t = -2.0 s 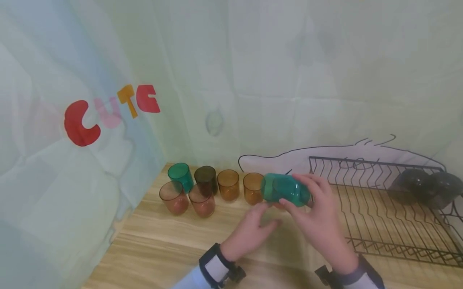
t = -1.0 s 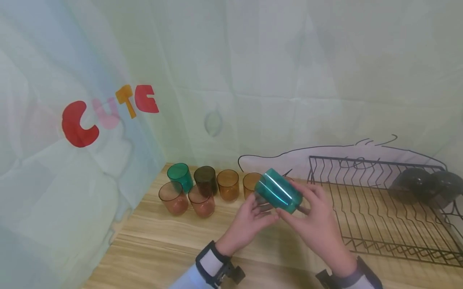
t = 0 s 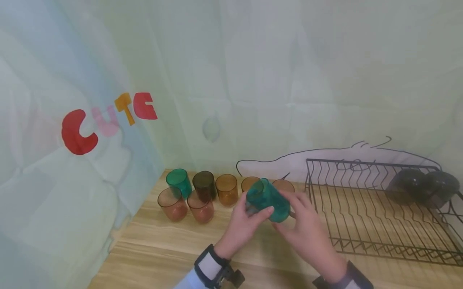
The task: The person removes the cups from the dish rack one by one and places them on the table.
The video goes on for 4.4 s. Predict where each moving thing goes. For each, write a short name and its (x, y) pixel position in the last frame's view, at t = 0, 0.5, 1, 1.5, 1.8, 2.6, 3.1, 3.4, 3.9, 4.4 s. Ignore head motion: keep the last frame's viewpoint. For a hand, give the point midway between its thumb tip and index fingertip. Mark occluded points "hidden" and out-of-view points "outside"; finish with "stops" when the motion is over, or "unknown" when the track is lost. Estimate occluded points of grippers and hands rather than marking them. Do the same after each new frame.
teal translucent cup: (268, 201) (260, 203) (241, 202) (229, 205) (226, 205) (223, 206) stops
left hand: (257, 197) (253, 197) (236, 199) (223, 201) (219, 202) (216, 203) (215, 194) (225, 192) (252, 203) (261, 217)
right hand: (266, 206) (263, 211) (270, 207) (274, 206) (276, 206) (279, 206) (299, 192) (326, 176) (368, 169) (386, 177)

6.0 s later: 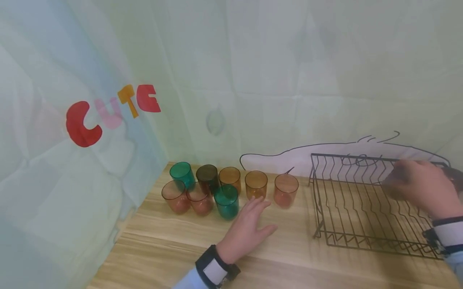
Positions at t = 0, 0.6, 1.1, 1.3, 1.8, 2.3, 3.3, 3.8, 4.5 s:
dark smoky translucent cup: (400, 179) (348, 168) (313, 176) (300, 181) (288, 186) (286, 189) (285, 193) (276, 195) (264, 206)
left hand: (264, 212) (264, 207) (266, 207) (270, 207) (273, 209) (273, 205) (264, 191) (264, 192) (259, 201)
right hand: (376, 182) (336, 161) (303, 174) (291, 180) (280, 187) (280, 191) (280, 196) (275, 201) (271, 215)

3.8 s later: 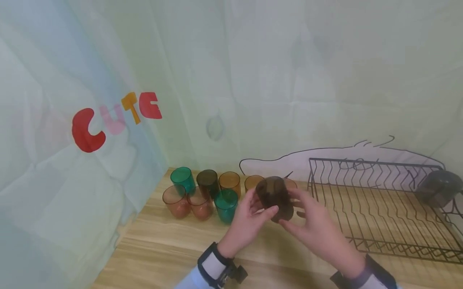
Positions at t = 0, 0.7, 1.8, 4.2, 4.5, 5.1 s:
dark smoky translucent cup: (275, 198) (264, 209) (253, 206) stops
left hand: (263, 196) (258, 205) (245, 203) (283, 229) (281, 228) (279, 225)
right hand: (274, 204) (270, 218) (277, 218) (427, 178) (426, 179) (421, 178)

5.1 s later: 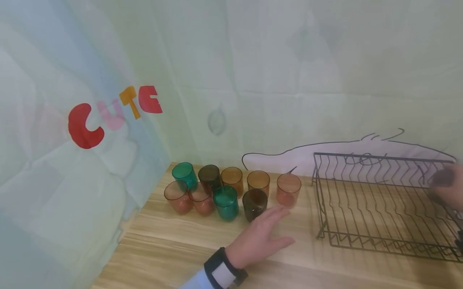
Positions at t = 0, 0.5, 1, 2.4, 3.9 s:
dark smoky translucent cup: (443, 184) (401, 169) (353, 166) (295, 186) hidden
left hand: (283, 223) (281, 218) (280, 214) (284, 211) unknown
right hand: (432, 174) (381, 161) (338, 163) (288, 187) unknown

